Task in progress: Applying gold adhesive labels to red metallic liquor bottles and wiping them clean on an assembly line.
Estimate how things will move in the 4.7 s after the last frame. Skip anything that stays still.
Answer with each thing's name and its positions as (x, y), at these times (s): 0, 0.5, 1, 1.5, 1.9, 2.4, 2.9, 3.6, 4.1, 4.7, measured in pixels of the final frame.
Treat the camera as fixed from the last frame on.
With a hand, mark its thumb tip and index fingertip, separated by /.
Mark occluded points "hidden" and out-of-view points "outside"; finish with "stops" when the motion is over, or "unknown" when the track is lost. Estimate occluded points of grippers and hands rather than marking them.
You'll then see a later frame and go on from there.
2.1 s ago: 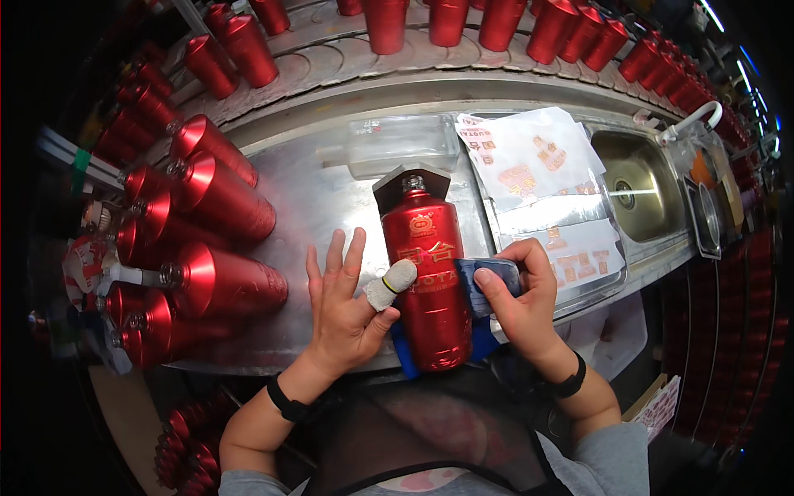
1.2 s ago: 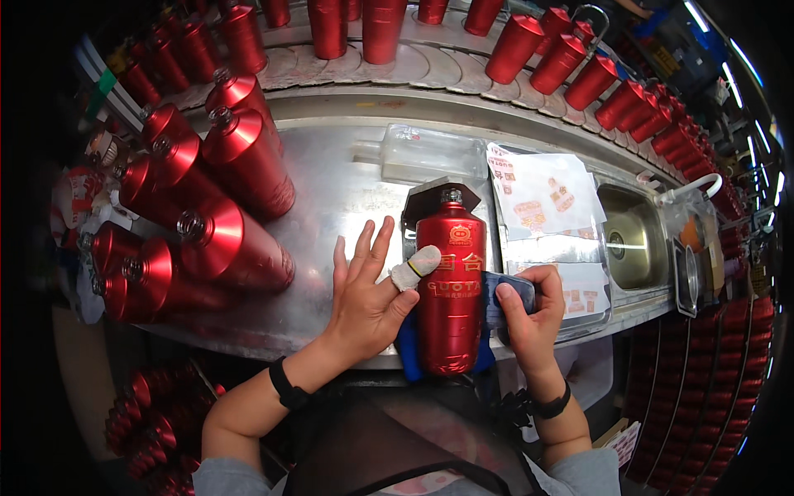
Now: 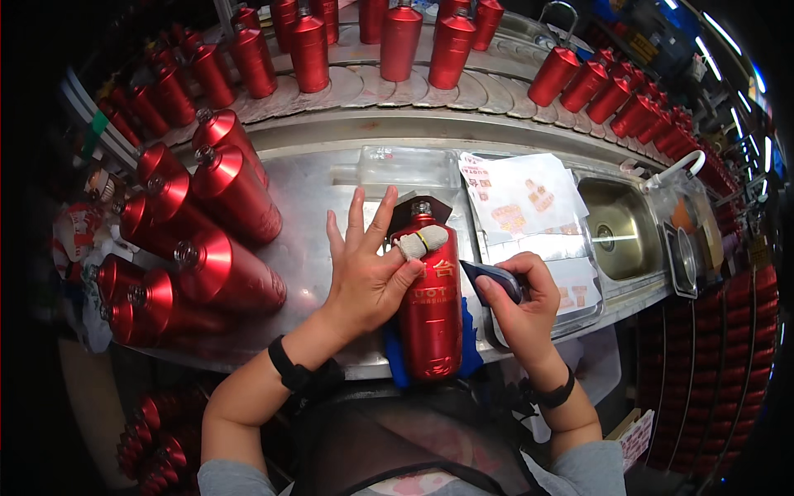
blue scraper card: (491, 280) (427, 321) (459, 305) (484, 291) (473, 294) (553, 299) (561, 294) (564, 289) (524, 312) hidden
small square gold label: hidden hidden hidden hidden hidden (536, 273) (536, 273) (540, 270) (476, 324) (437, 326)
left hand: (419, 263)/(424, 239) (369, 299)/(377, 268) (366, 299)/(373, 270) (393, 324)/(400, 289) (426, 322)/(424, 292) (389, 309)/(386, 263) unknown
right hand: (483, 277)/(499, 272) (442, 343)/(432, 333) (407, 371)/(402, 362) (477, 281)/(488, 275) (476, 278)/(486, 275) (540, 268)/(546, 268) (541, 272)/(549, 262) (543, 267)/(549, 261) (501, 311)/(500, 306) (455, 328)/(468, 306)

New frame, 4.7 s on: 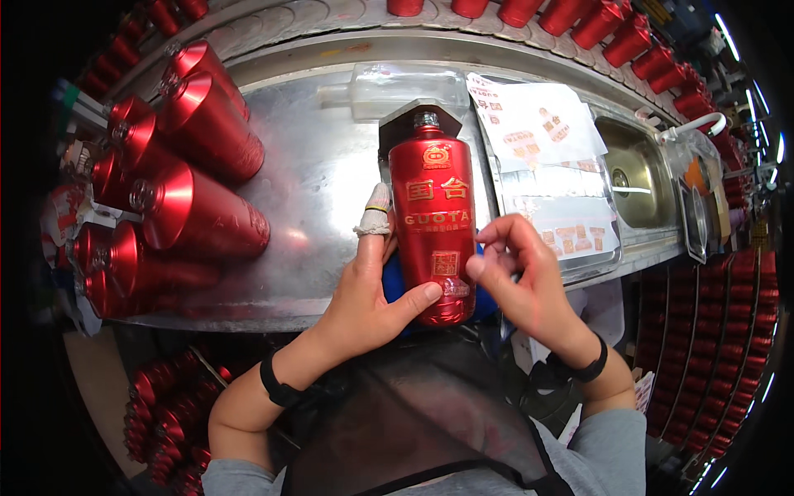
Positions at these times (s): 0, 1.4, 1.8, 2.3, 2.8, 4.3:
small square gold label: (445, 264) (442, 266) (442, 263) (443, 263) (465, 260) (465, 260)
left hand: (439, 282)/(385, 192) (441, 282)/(389, 187) (440, 279)/(390, 187) (442, 261)/(402, 186) (428, 270)/(391, 189) (435, 292)/(394, 194)
right hand: (467, 267)/(482, 240) (449, 271)/(478, 241) (447, 268)/(479, 239) (449, 257)/(481, 240) (467, 263)/(483, 244) (485, 295)/(476, 284)

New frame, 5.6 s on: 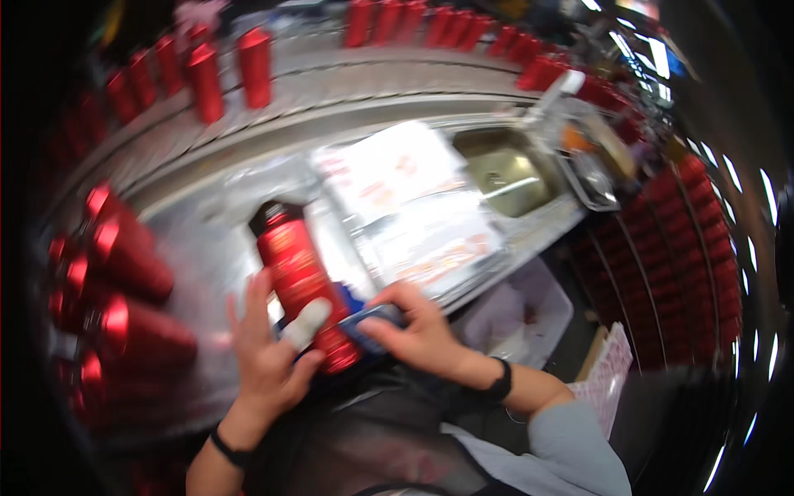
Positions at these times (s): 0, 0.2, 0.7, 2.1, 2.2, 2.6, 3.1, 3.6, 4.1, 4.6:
red metallic bottle with gold lettering: (305, 291) (305, 291) (305, 291) (305, 291) (305, 291) (305, 291) (305, 291) (305, 291) (305, 291) (320, 283)
blue scraper card: (370, 325) (379, 330) (381, 334) (332, 365) (339, 394) (382, 351) (379, 304) (365, 305) (353, 354) (415, 317)
left hand: (323, 350)/(316, 310) (330, 367)/(321, 330) (318, 352)/(309, 319) (294, 367)/(291, 327) (304, 371)/(300, 332) (312, 357)/(309, 315) (332, 369)/(325, 328) (328, 378)/(323, 348) (310, 369)/(303, 330) (261, 232)/(276, 242)
right hand: (363, 327)/(372, 311) (372, 333)/(378, 315) (375, 333)/(381, 319) (362, 383)/(343, 379) (368, 392)/(348, 389) (369, 364)/(367, 346) (368, 304)/(377, 291) (358, 302)/(367, 287) (375, 388)/(361, 389) (413, 307)/(407, 295)

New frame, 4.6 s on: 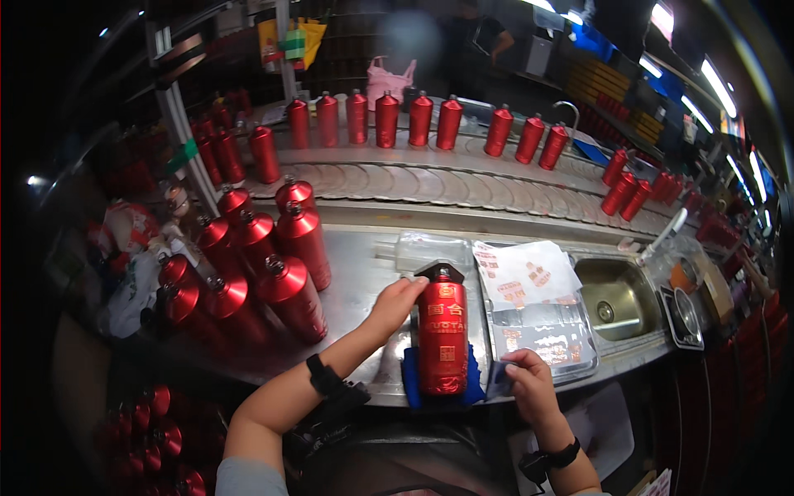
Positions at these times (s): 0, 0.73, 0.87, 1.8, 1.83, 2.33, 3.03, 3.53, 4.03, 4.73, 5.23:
red metallic bottle with gold lettering: (443, 332) (431, 359) (353, 402) hidden hidden hidden hidden hidden hidden hidden hidden
small square gold label: (447, 353) (439, 399) hidden hidden hidden hidden hidden hidden hidden hidden hidden
red metallic bottle: (294, 300) (294, 300) (294, 300) (294, 300) (294, 300) (294, 300) (294, 300) (307, 302) (427, 340) (373, 319) (309, 276)
left hand: (422, 278)/(426, 291) (392, 288)/(402, 296) (296, 344)/(306, 331) unknown
right hand: (502, 370)/(501, 361) (468, 413)/(463, 365) (465, 406)/(443, 344) (385, 381)/(349, 355) (386, 380)/(349, 353) (409, 347)/(383, 318) (452, 359)/(439, 324) (473, 350)/(466, 322) (450, 397)/(460, 326) (462, 385)/(464, 321) (450, 354)/(448, 302)

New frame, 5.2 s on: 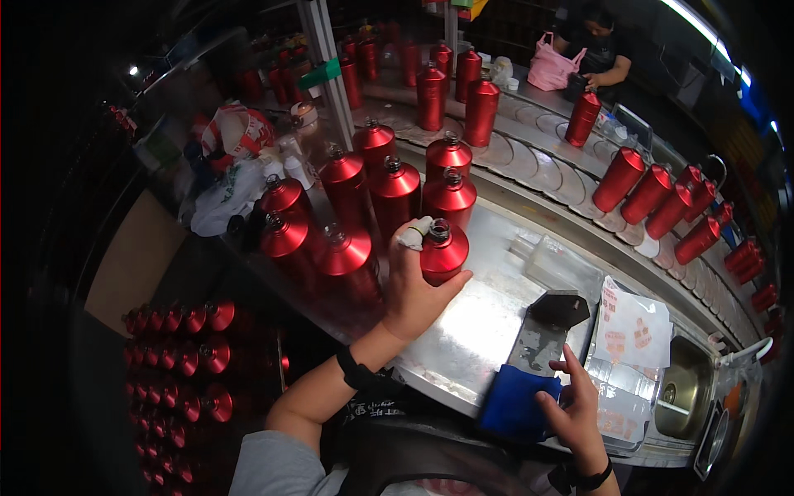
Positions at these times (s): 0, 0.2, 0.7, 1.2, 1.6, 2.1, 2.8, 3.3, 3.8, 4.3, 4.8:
blue scraper card: hidden hidden hidden hidden hidden hidden hidden hidden (559, 328) (598, 342) (608, 392)
red metallic bottle: (443, 254) (433, 258) (433, 258) (433, 258) (395, 229) (342, 205) stops
red metallic bottle: (450, 200) (450, 200) (450, 200) (450, 200) (410, 185) (419, 194) (417, 291) (417, 277) (414, 270) stops
large gold logo label: hidden hidden hidden hidden hidden hidden (539, 260) (539, 260) (554, 270) (588, 311) (611, 357)
left hand: (463, 273)/(430, 222) (433, 289)/(389, 233) (289, 207)/(284, 201) (419, 247)/(381, 188) (400, 234)/(371, 191) (375, 216)/(354, 181) (422, 285)/(433, 262) (415, 269)/(421, 244) (403, 266)/(417, 239) stops
right hand: (541, 398)/(569, 346) (543, 397)/(570, 346) (531, 387)/(555, 340) (466, 234)/(490, 182) (397, 199)/(424, 164) (407, 194)/(445, 173) (439, 291)/(462, 284) (431, 282)/(451, 269) (565, 295)/(566, 290) (602, 317)/(613, 322) (612, 370)/(616, 372)

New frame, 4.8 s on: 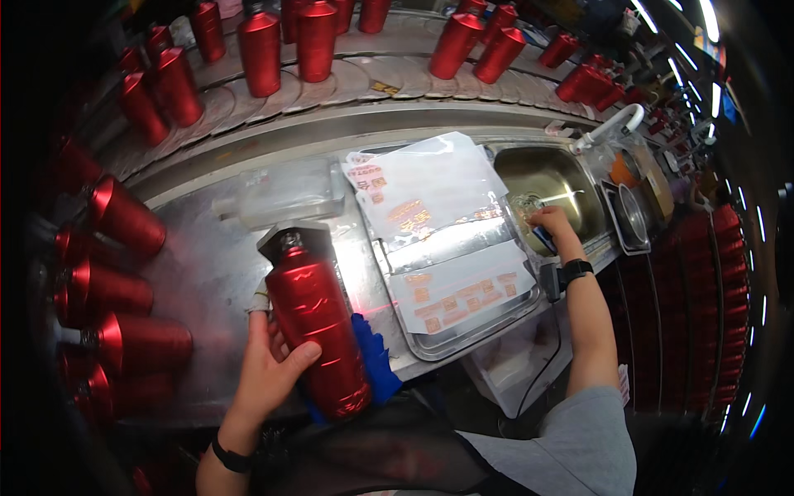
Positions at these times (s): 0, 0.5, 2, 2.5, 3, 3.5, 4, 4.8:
red metallic bottle: (318, 330) (310, 336) (292, 323) (290, 323) (290, 321) (290, 320) (294, 317) (287, 314)
large gold logo label: (527, 211) (422, 271) (268, 304) (266, 303) (265, 299) (269, 297) (270, 293) (261, 287)
left hand: (319, 346)/(273, 281) (310, 348)/(272, 281) (293, 323)/(265, 270) (288, 326)/(267, 274) (289, 330)/(270, 275) (284, 298)/(277, 265) (288, 301)/(277, 265) (287, 280)/(273, 251)
right hand: (531, 218)/(535, 218) (451, 263)/(453, 260) (295, 274)/(325, 249) (324, 313)/(337, 261) (323, 321)/(337, 262) (322, 287)/(330, 259) (318, 295)/(331, 259) (300, 285)/(316, 254)

